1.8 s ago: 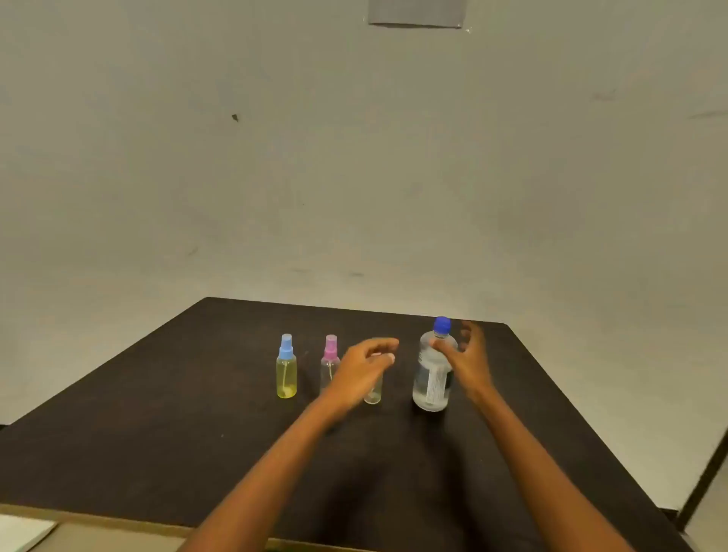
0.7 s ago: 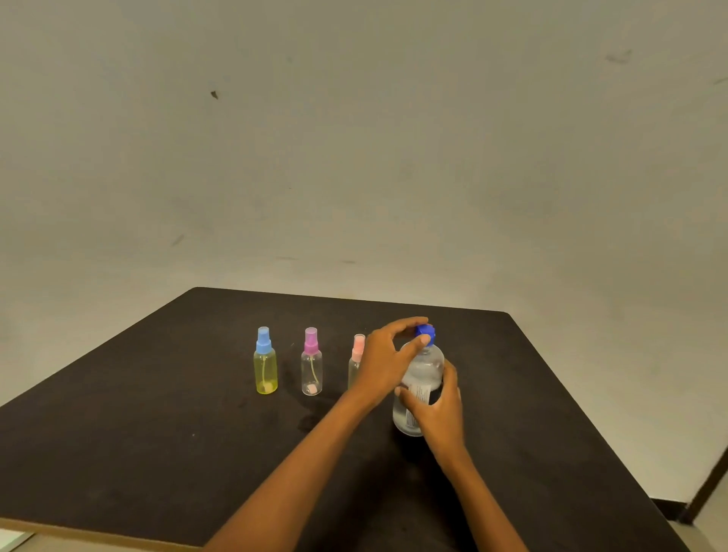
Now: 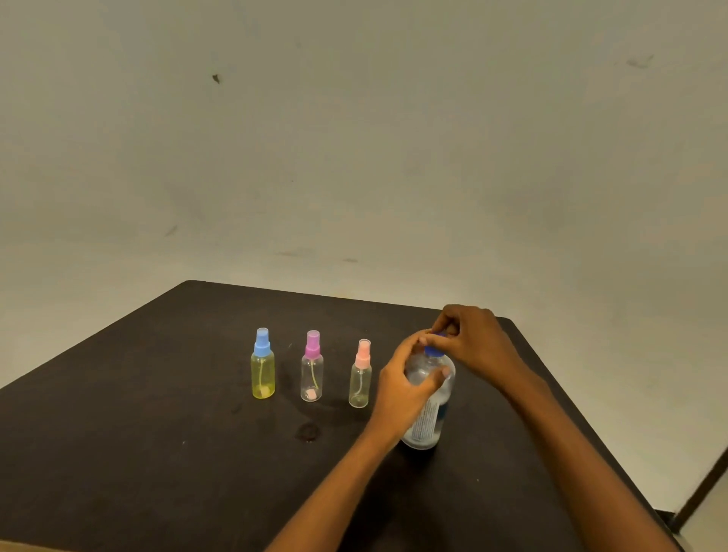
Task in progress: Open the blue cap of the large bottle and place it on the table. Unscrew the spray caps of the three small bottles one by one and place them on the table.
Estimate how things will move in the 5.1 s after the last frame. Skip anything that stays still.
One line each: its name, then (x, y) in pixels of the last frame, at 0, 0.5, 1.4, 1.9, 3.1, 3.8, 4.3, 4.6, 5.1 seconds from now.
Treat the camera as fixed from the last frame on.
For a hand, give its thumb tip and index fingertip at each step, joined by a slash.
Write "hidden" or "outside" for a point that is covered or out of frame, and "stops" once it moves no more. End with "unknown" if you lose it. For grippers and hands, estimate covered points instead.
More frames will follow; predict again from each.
large clear bottle with label: (428, 402) (430, 402) (431, 402) (430, 402) (427, 402) (429, 396) (439, 381) stops
dark blue screw cap: (435, 346) (435, 344) (436, 347) (434, 348) (436, 345) (491, 367) (492, 415) stops
left hand: (446, 365)/(425, 332) (444, 364)/(428, 341) (444, 364)/(428, 342) (443, 363)/(428, 341) (446, 372)/(425, 344) (444, 432)/(413, 375) (449, 411)/(418, 359) (438, 422)/(412, 375) (327, 406)/(332, 387)
right hand: (419, 334)/(433, 333) (426, 343)/(426, 336) (412, 334)/(438, 332) (411, 339)/(426, 332) (424, 348)/(437, 346) (484, 368)/(494, 351) (484, 417)/(498, 392) (483, 419)/(500, 390) (397, 382)/(394, 368)

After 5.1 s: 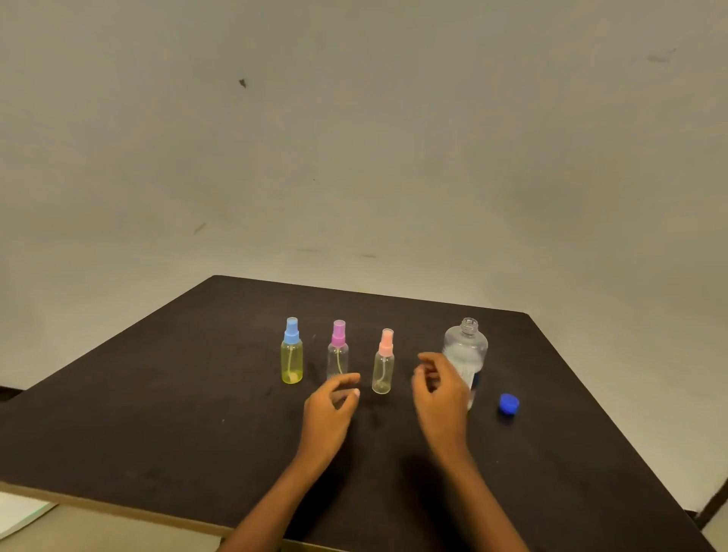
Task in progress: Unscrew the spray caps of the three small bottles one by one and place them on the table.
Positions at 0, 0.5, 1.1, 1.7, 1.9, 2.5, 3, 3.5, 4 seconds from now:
small pale-tinted clear bottle: (383, 373) (376, 375) (359, 394) (372, 381) (367, 386) (371, 383) stops
peach pink spray cap with tube: (386, 341) (359, 349) (338, 365) (358, 352) (348, 355) (355, 351) stops
left hand: (354, 390)/(357, 373) (342, 373)/(343, 355) (352, 372)/(354, 365) (362, 353)/(366, 333) (367, 355)/(358, 333) (365, 360)/(356, 333) (362, 360)/(363, 342) (356, 356)/(366, 340) (354, 351)/(367, 339)
right hand: (419, 368)/(417, 355) (365, 384)/(369, 364) (344, 398)/(344, 386) (356, 380)/(360, 373) (352, 386)/(354, 376) (358, 383)/(360, 372) (360, 380)/(363, 372) stops

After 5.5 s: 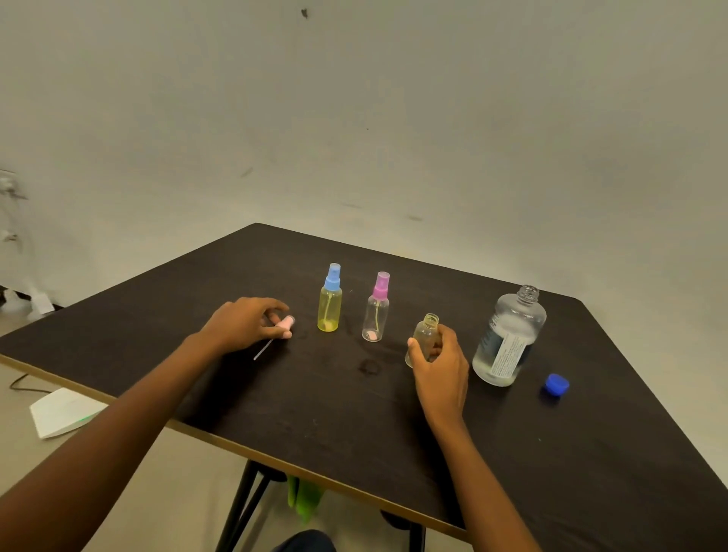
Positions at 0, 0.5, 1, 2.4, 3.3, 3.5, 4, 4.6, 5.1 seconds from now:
small pale-tinted clear bottle: (423, 341) (424, 343) (440, 339) stops
peach pink spray cap with tube: (284, 326) (287, 328) (301, 335) stops
small clear bottle with pink residue: (374, 320) (374, 320) (374, 320) (394, 339) (404, 338) stops
purple spray cap with tube: (381, 285) (381, 285) (381, 285) (382, 297) (397, 296) (401, 294) stops
left hand: (291, 331)/(288, 305) (289, 309)/(280, 296) (385, 294)/(366, 262) (397, 304)/(396, 303) (391, 293)/(371, 262) (404, 303)/(376, 265) (396, 299)/(373, 264) (402, 306)/(378, 267) (396, 297)/(376, 266)
right hand: (412, 337)/(429, 325) (413, 346)/(439, 319) (405, 333)/(459, 302) (380, 336)/(390, 322) (390, 333)/(399, 326) stops

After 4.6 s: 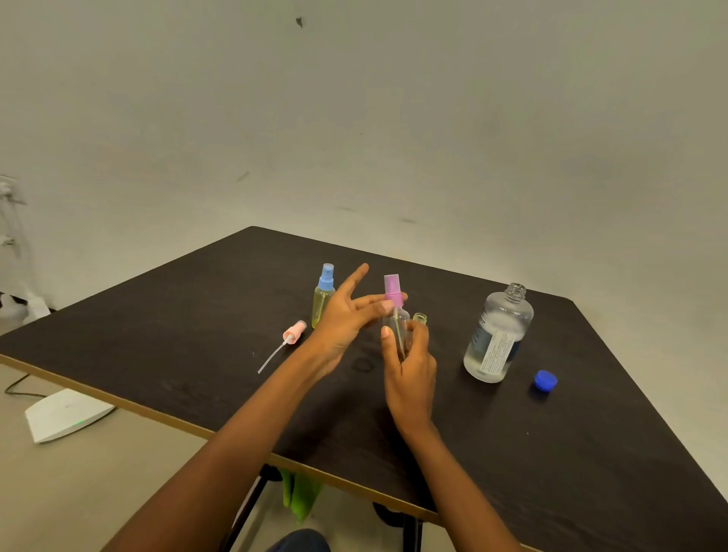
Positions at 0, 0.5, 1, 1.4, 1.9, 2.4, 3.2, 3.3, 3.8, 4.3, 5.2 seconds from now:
small clear bottle with pink residue: (397, 331) (396, 331) (396, 331) (395, 332) (397, 331) (394, 325) (380, 335) (379, 339) (373, 344) stops
purple spray cap with tube: (394, 291) (394, 291) (391, 292) (391, 291) (395, 290) (304, 240) (275, 325) (272, 329) stops
small yellow bottle: (320, 306) (320, 306) (320, 306) (320, 306) (320, 306) (320, 306) (320, 306) (320, 306) (320, 306) (326, 300) (379, 400)
light blue spray cap with tube: (325, 277) (325, 277) (325, 277) (325, 277) (325, 277) (325, 277) (325, 277) (325, 277) (325, 277) (325, 264) (425, 357)
left hand: (392, 303)/(370, 266) (387, 295)/(368, 265) (390, 288)/(368, 257) (404, 301)/(380, 260) (397, 297)/(389, 270) (306, 248)/(307, 228) (283, 325)/(282, 308) (286, 321)/(281, 306) (316, 292)/(305, 273) (334, 280)/(316, 246) (411, 418)/(403, 385)
right hand: (385, 329)/(395, 322) (385, 328)/(395, 323) (385, 328)/(395, 324) (384, 331)/(395, 323) (385, 329)/(395, 321) (390, 327)/(394, 333) (366, 336)/(384, 326) (366, 338)/(388, 318) (360, 342)/(401, 304) (359, 338)/(401, 295) (391, 338)/(408, 359)

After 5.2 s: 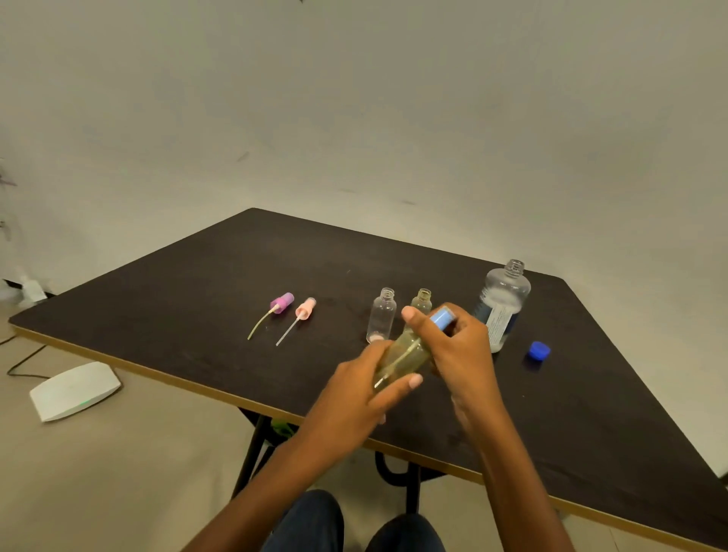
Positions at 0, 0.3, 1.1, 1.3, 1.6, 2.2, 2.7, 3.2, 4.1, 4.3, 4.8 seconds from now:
small yellow bottle: (402, 356) (410, 378) (407, 390) (401, 388) (402, 375) (396, 366) (395, 365) (397, 375) (335, 315) (350, 298) (355, 301)
light blue spray cap with tube: (439, 321) (440, 323) (448, 344) (443, 334) (444, 329) (446, 324) (450, 322) (448, 337) (463, 316) (463, 319) (454, 323)
left hand: (425, 377)/(415, 351) (427, 372)/(432, 391) (421, 373)/(453, 415) (419, 375)/(446, 412) (421, 355)/(440, 395) (412, 343)/(433, 387) (410, 340)/(432, 387) (411, 353)/(428, 388) (350, 303)/(361, 304) (362, 298)/(353, 283) (363, 325)/(331, 271)
right hand: (404, 307)/(419, 327) (400, 318)/(423, 335) (424, 321)/(429, 349) (425, 312)/(413, 326) (415, 305)/(431, 335) (422, 308)/(425, 330) (421, 311)/(428, 329) (411, 325)/(424, 345) (446, 319)/(447, 304) stops

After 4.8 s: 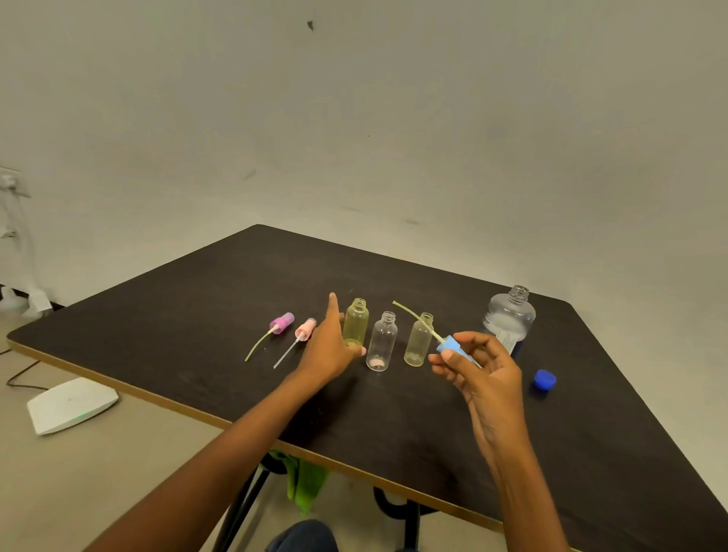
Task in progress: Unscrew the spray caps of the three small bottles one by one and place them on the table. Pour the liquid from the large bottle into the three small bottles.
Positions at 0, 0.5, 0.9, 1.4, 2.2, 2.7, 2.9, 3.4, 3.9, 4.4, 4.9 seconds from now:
large clear bottle with label: (504, 332) (504, 332) (504, 332) (504, 332) (504, 332) (504, 332) (504, 332) (504, 332) (504, 332) (502, 322) (509, 317)
small pale-tinted clear bottle: (420, 341) (420, 341) (420, 341) (420, 341) (420, 341) (420, 341) (420, 341) (428, 341) (434, 341) (470, 298) (427, 277)
light blue spray cap with tube: (455, 352) (415, 358) (279, 298) (270, 310) (255, 304) stops
left hand: (364, 348)/(332, 292) (408, 370)/(408, 349) (275, 290)/(269, 296) (273, 302)/(257, 307) (241, 288)/(235, 311) (254, 279)/(252, 281) (317, 279)/(321, 263) (449, 325)/(436, 274) (443, 352)/(424, 320) (477, 320)/(472, 288) (439, 288)/(427, 262)
right hand: (444, 351)/(452, 335) (407, 356)/(420, 326) (418, 369)/(427, 342) (424, 376)/(424, 362) (423, 379)/(420, 366) (423, 378)/(420, 367) (426, 377)/(422, 366) (436, 381)/(434, 366) (489, 382)/(502, 362) (465, 315)/(519, 308) (474, 299)/(513, 294)

